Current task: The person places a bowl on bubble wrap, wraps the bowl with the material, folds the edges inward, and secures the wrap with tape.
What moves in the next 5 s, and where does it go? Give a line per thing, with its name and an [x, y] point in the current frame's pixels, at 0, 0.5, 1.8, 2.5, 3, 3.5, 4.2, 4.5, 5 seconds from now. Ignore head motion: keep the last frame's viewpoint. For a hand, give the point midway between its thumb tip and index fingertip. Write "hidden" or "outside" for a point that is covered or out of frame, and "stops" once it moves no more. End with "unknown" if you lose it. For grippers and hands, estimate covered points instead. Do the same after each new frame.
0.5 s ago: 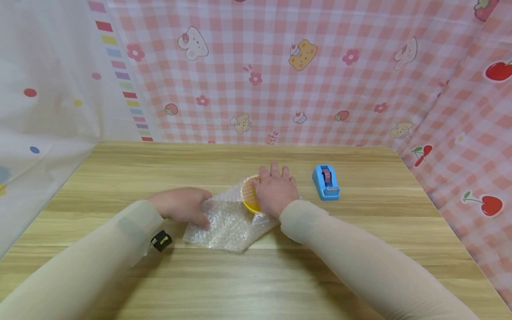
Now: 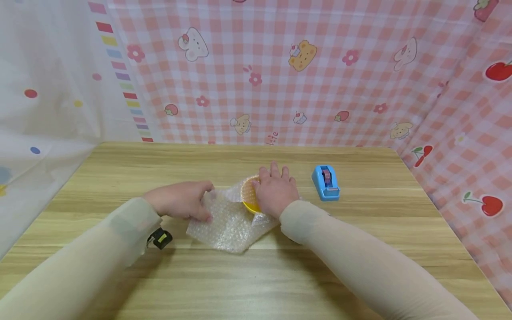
clear bubble wrap sheet: [234, 220] [239, 218] [255, 213] [258, 212] [258, 211] [260, 210] [262, 209] stops
left hand: [214, 206] [223, 195] [243, 187] [246, 182] [245, 180] [252, 185] [260, 196] [261, 191] [264, 190]

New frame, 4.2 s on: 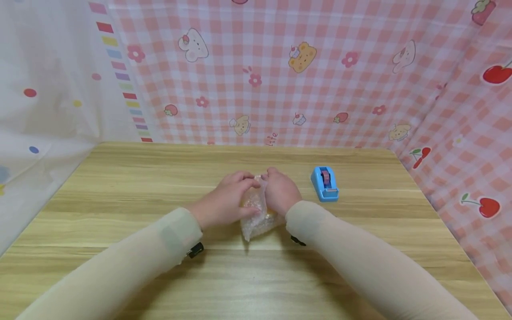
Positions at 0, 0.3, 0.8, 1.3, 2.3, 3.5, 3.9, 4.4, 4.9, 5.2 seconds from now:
clear bubble wrap sheet: [261, 210] [261, 210] [264, 209] [266, 207] [270, 207] hidden [271, 206] hidden hidden hidden
left hand: [260, 196] [260, 191] [264, 191] [268, 191] [269, 192] unknown
right hand: [263, 178] [265, 177] [268, 170] [269, 168] [274, 169] [285, 169] [309, 162] [327, 177] [325, 186] [324, 188]

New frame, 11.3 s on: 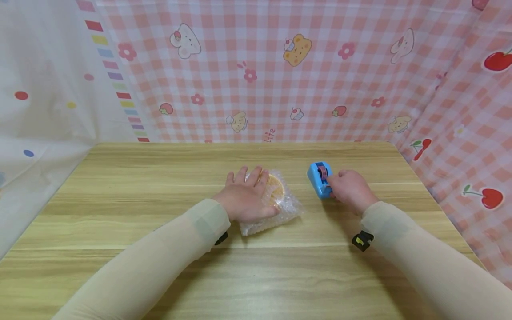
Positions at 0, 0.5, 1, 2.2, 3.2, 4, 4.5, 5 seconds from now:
right hand: [326, 178] [325, 183] [328, 181] [329, 189] [331, 196] [331, 196] [330, 192] [327, 191]

